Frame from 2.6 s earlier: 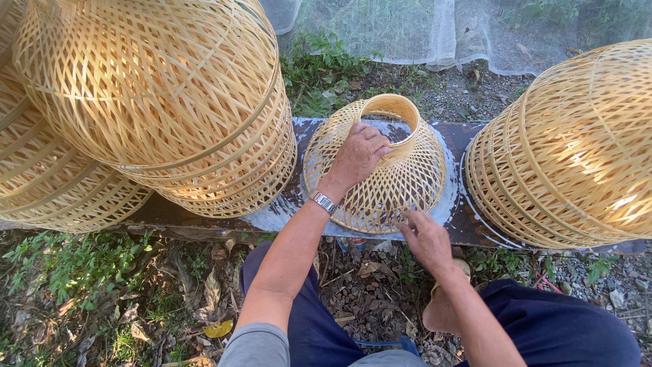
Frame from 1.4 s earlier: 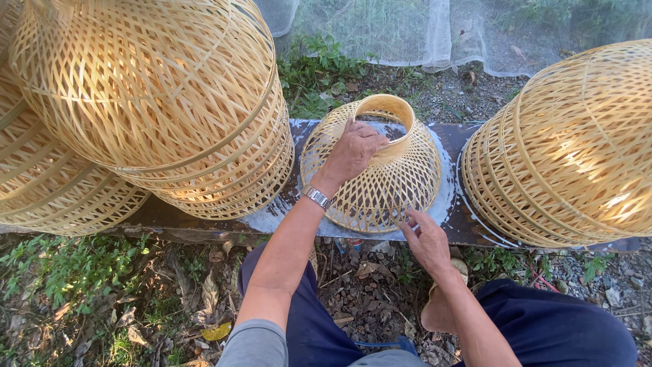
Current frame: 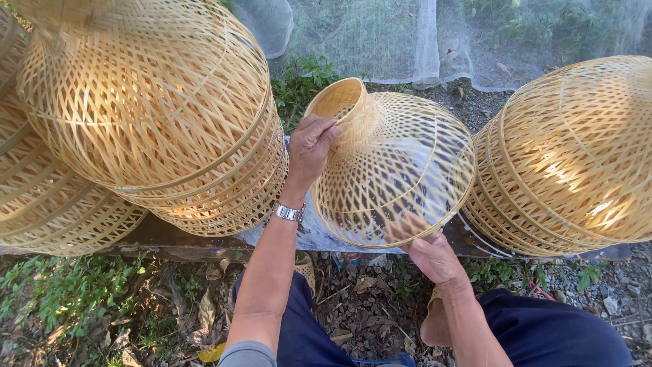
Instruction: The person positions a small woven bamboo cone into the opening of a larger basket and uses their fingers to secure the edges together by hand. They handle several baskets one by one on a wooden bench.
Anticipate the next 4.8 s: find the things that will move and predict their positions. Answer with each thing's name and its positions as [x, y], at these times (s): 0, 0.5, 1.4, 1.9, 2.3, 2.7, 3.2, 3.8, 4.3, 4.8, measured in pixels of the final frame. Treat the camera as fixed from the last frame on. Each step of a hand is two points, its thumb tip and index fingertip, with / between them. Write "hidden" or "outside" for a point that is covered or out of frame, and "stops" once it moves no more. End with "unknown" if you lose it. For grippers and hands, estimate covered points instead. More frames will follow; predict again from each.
small woven bamboo cone: [390, 165] [375, 177] [376, 182] [378, 181] [377, 180] [374, 182] stops
left hand: [339, 130]/[338, 119] [380, 155]/[380, 147] [385, 163]/[382, 161] [386, 163]/[384, 160] [386, 163]/[383, 160] [378, 165]/[379, 158] [385, 166]/[385, 161] [383, 167]/[382, 163] [377, 169]/[374, 165] [378, 169]/[374, 165]
right hand: [418, 239]/[410, 212] [426, 237]/[439, 219] [388, 237]/[394, 224] [390, 233]/[395, 217] [389, 233]/[394, 221] [397, 246]/[402, 230] [390, 235]/[396, 219] [390, 235]/[397, 223] [397, 240]/[403, 221] [392, 235]/[399, 224]

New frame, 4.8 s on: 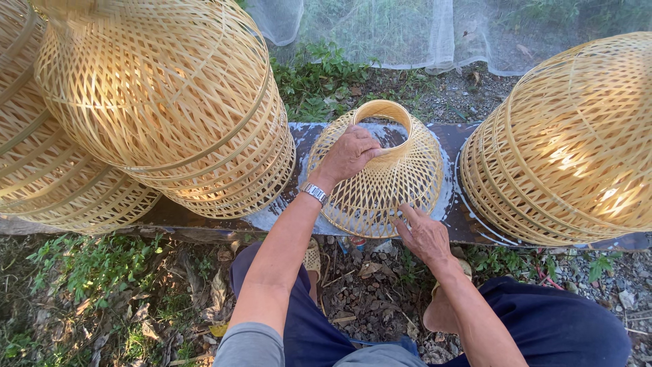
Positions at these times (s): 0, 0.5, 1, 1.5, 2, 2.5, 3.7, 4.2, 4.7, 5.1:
left hand: [380, 153]/[377, 149] [380, 153]/[376, 149] [346, 165]/[325, 149] [347, 201]/[325, 185] [346, 204]/[324, 185] [339, 202]/[325, 187] [332, 182]/[325, 186] [322, 183]/[319, 183] [336, 201]/[324, 188] [340, 203]/[325, 188]
right hand: [396, 220]/[403, 209] [397, 222]/[403, 208] [392, 229]/[397, 209] [384, 227]/[386, 213] [382, 228]/[384, 211] stops

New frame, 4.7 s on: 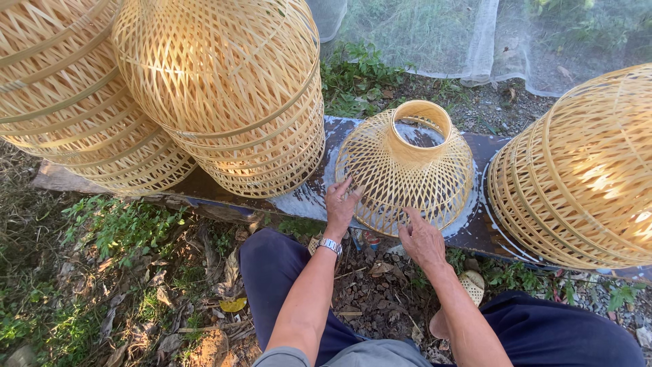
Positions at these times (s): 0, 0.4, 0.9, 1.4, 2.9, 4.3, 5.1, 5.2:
small woven bamboo cone: [405, 171] [405, 171] [406, 169] [404, 169] [407, 169] [400, 159] stops
left hand: [362, 191]/[351, 178] [366, 195]/[352, 178] [371, 194]/[352, 177] [371, 194]/[350, 177] [411, 140]/[397, 116] [409, 140]/[413, 139] stops
right hand: [401, 226]/[405, 210] [403, 226]/[406, 209] [404, 226]/[407, 208] [391, 225]/[396, 203] [449, 232]/[461, 221] [401, 203]/[403, 196] [376, 210]/[380, 193] [374, 210]/[379, 187]

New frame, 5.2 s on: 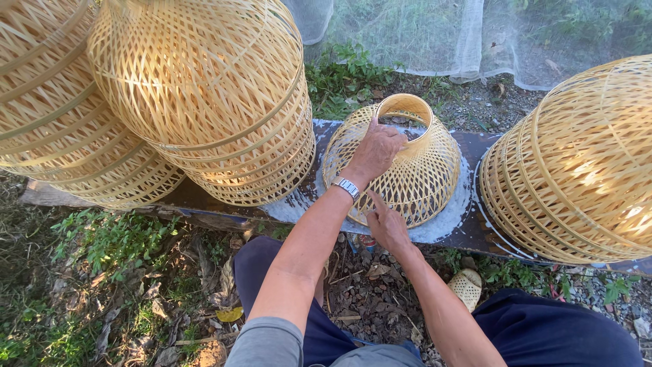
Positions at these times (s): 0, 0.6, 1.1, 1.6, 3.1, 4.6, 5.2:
left hand: [394, 144]/[404, 142] [395, 151]/[403, 146] [398, 152]/[401, 148] [400, 152]/[401, 147] [400, 154]/[397, 151] [372, 206]/[338, 186] [371, 204]/[338, 186]
right hand: [367, 215]/[371, 192] [399, 214]/[401, 207] [398, 212]/[398, 208] [387, 214]/[388, 208] [397, 224]/[407, 212] [395, 233]/[400, 216] [375, 229]/[381, 212]

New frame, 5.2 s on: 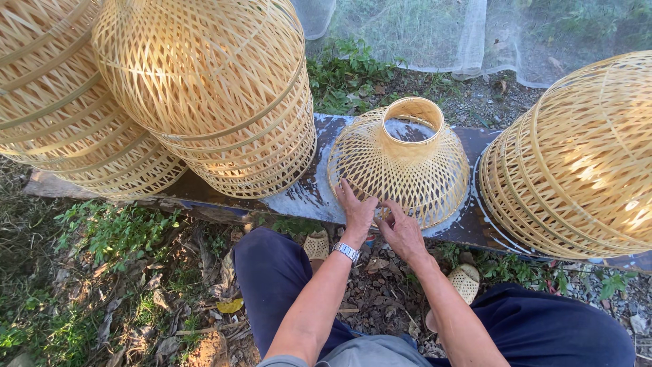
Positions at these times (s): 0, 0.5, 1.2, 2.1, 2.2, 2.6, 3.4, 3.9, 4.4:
left hand: [374, 198]/[341, 180] [368, 196]/[339, 179] [368, 193]/[338, 181] [355, 191]/[356, 184] [355, 191]/[356, 183] [355, 185]/[354, 184] [357, 184]/[354, 184] [357, 182]/[354, 181] [345, 179]/[345, 179]
right hand: [378, 222]/[384, 205] [379, 223]/[383, 203] [379, 224]/[383, 203] [380, 224]/[382, 202] [379, 224]/[382, 202] [385, 223]/[387, 204] [432, 214]/[433, 199] [430, 217]/[433, 200] [440, 212]/[443, 196]

